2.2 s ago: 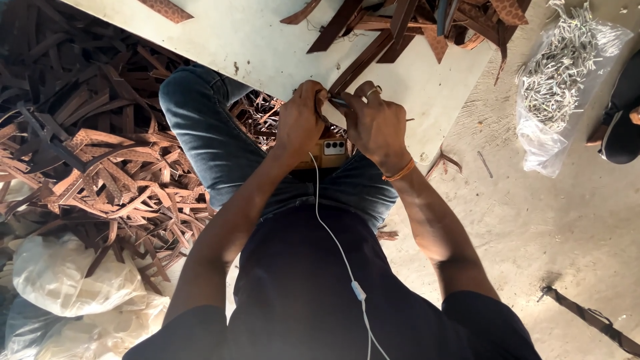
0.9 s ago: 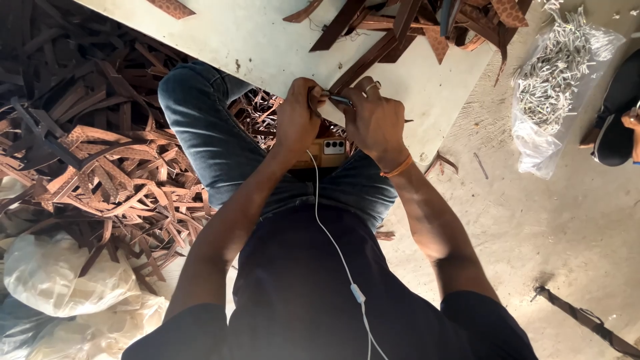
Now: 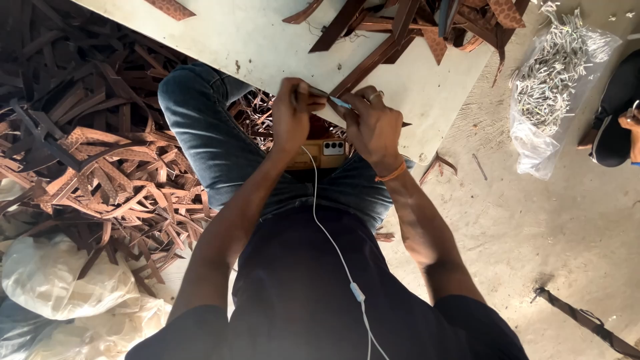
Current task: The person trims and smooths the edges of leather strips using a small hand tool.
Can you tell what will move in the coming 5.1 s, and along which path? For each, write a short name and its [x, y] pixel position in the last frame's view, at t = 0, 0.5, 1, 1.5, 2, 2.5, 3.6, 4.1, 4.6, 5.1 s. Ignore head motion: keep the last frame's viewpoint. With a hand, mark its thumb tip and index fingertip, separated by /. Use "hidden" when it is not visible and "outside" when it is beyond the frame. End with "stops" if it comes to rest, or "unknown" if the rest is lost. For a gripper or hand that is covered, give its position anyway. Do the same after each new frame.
small red-handled thread snips: [341, 103] [354, 136] [366, 96] [379, 56] [387, 118] [386, 110] [375, 124] [359, 112] stops
brown V-shaped leather strap: [352, 78] [338, 86] hidden hidden hidden hidden hidden hidden hidden hidden
brown V-shaped leather strap: hidden hidden hidden [374, 27] [352, 78] [349, 78] [356, 87] stops
left hand: [304, 82]/[309, 85] [214, 128]/[221, 125] [280, 119]/[283, 119] [308, 127]/[309, 121] [347, 115]/[345, 103] [334, 117]/[342, 99] [338, 108]/[339, 107] stops
right hand: [347, 109]/[344, 97] [350, 131]/[353, 113] [330, 94]/[332, 81] [380, 53]/[380, 33] [376, 113]/[383, 111] [370, 102]/[375, 107] [367, 118]/[372, 105] [361, 115]/[363, 105] [368, 113]/[365, 107] [363, 117]/[363, 108]

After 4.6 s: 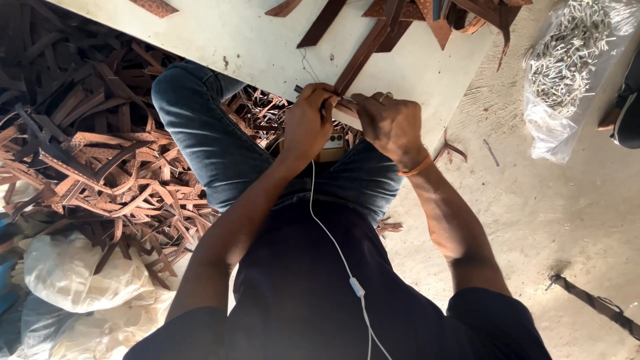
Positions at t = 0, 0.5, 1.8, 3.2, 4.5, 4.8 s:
left hand: [332, 99]/[333, 98] [331, 102]/[333, 94] [330, 99]/[329, 95] [322, 96]/[325, 95] [316, 98]/[314, 95] [311, 95]/[313, 95]
right hand: [360, 103]/[356, 98] [353, 108]/[353, 99] [351, 108]/[353, 100] [347, 103]/[348, 95] stops

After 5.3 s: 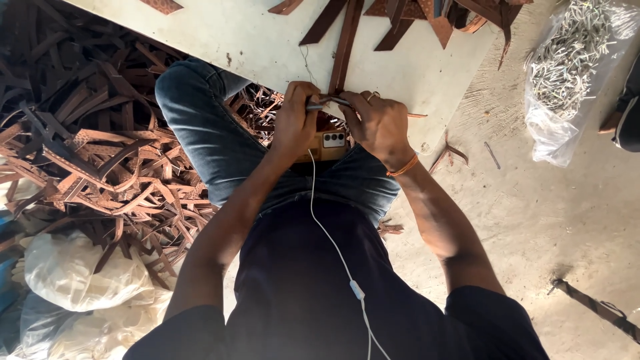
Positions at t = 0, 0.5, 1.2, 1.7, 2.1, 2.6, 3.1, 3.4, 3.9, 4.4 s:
small red-handled thread snips: [341, 101] [341, 101] [345, 102] [347, 111] [377, 120] [397, 57] [382, 98] [375, 126] [381, 112] [368, 87]
brown V-shaped leather strap: [339, 73] [339, 74] [340, 73] [345, 82] [389, 93] hidden hidden hidden hidden hidden
brown V-shaped leather strap: hidden hidden hidden hidden hidden [401, 18] [346, 53] [334, 78] [327, 72] [328, 66]
left hand: [315, 97]/[315, 93] [316, 96]/[314, 94] [312, 96]/[312, 95] [314, 101]/[316, 102] [227, 125]/[231, 123] [270, 115]/[271, 108] [305, 113]/[312, 109] [318, 83]/[329, 86] [324, 93]/[318, 70] [330, 98]/[324, 83]
right hand: [342, 105]/[344, 94] [343, 104]/[344, 94] [345, 106]/[348, 96] [340, 115]/[356, 99] [373, 120]/[372, 114] [396, 50]/[395, 36] [378, 89]/[380, 88] [378, 125]/[368, 108] [381, 109]/[379, 89] [370, 88]/[367, 64]

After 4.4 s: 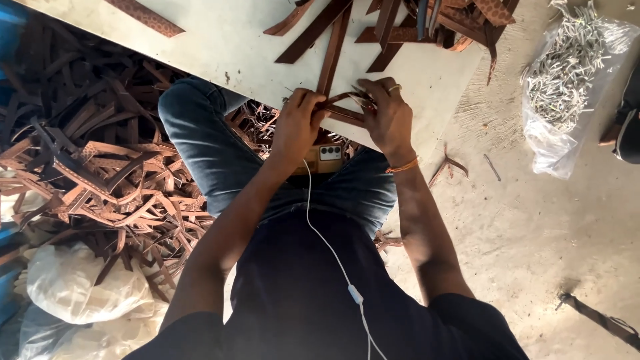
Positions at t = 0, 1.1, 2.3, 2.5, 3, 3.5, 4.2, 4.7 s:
small red-handled thread snips: [364, 102] [358, 122] [343, 114] [342, 112] [346, 112] [340, 110] stops
brown V-shaped leather strap: [326, 82] [337, 84] stops
left hand: [328, 112]/[322, 98] [328, 106]/[325, 106] [324, 103]/[321, 104] [324, 103]/[321, 104] [324, 103]/[321, 103] [329, 122]/[329, 113] [326, 108]/[324, 104] [319, 104]/[318, 101]
right hand: [367, 103]/[363, 80] [339, 123]/[348, 101] [348, 117]/[347, 106] [347, 115]/[346, 105] [348, 115]/[347, 104] [343, 111]/[343, 102] [342, 117]/[343, 108] [342, 118]/[343, 106]

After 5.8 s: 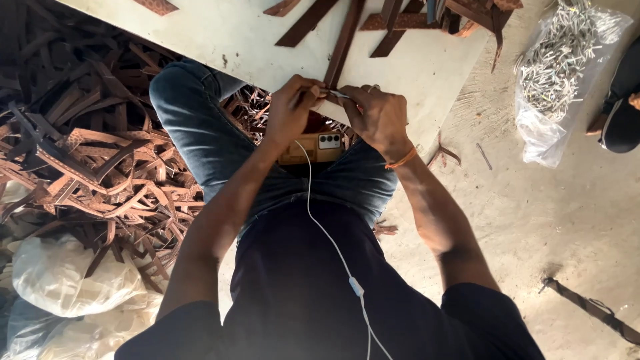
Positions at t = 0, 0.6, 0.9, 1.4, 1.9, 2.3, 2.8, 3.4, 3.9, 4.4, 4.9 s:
left hand: [316, 91]/[318, 89] [320, 90]/[320, 90] [323, 93]/[319, 89] [315, 93]/[312, 89] [312, 89]/[311, 87] [314, 91]/[311, 89] [310, 83]/[309, 88] [326, 86]/[323, 79] [307, 86]/[308, 83] stops
right hand: [342, 99]/[342, 95] [340, 104]/[339, 96] [340, 102]/[342, 93] [341, 97]/[345, 87] [343, 99]/[339, 87] [341, 100]/[340, 91] [339, 102]/[339, 89] [336, 100]/[334, 93] [335, 100]/[337, 87] [333, 89]/[332, 84] [333, 93]/[333, 86]

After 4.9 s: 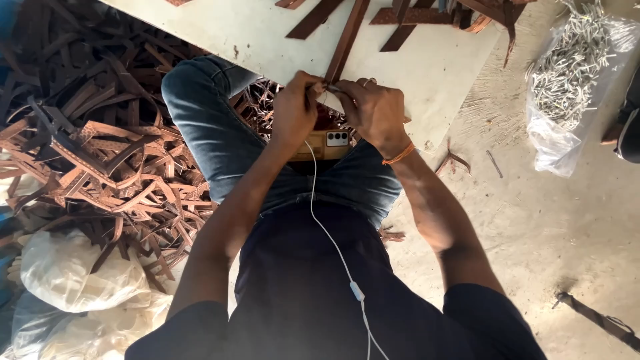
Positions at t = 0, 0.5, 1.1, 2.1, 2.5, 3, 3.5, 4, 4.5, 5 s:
small red-handled thread snips: [334, 89] [337, 90] [341, 95] [339, 94] [339, 93] [358, 110] [333, 138] [343, 139] [203, 182] [410, 173]
brown V-shaped leather strap: [338, 62] [337, 63] [340, 64] [338, 64] [338, 62] [314, 80] [319, 91] [325, 96] hidden hidden
left hand: [315, 83]/[314, 81] [314, 84]/[314, 84] [316, 83]/[314, 84] [312, 82]/[313, 84] [313, 84]/[316, 85] [275, 101]/[278, 99] [291, 115]/[297, 115] [228, 101]/[231, 102] [265, 113]/[267, 106] [278, 108]/[282, 111]
right hand: [338, 92]/[338, 85] [337, 93]/[336, 83] [337, 97]/[337, 87] [337, 96]/[339, 85] [335, 95]/[338, 84] [342, 108]/[350, 85] [317, 140]/[328, 106] [333, 143]/[332, 121] [221, 184]/[188, 141] [411, 164]/[403, 161]

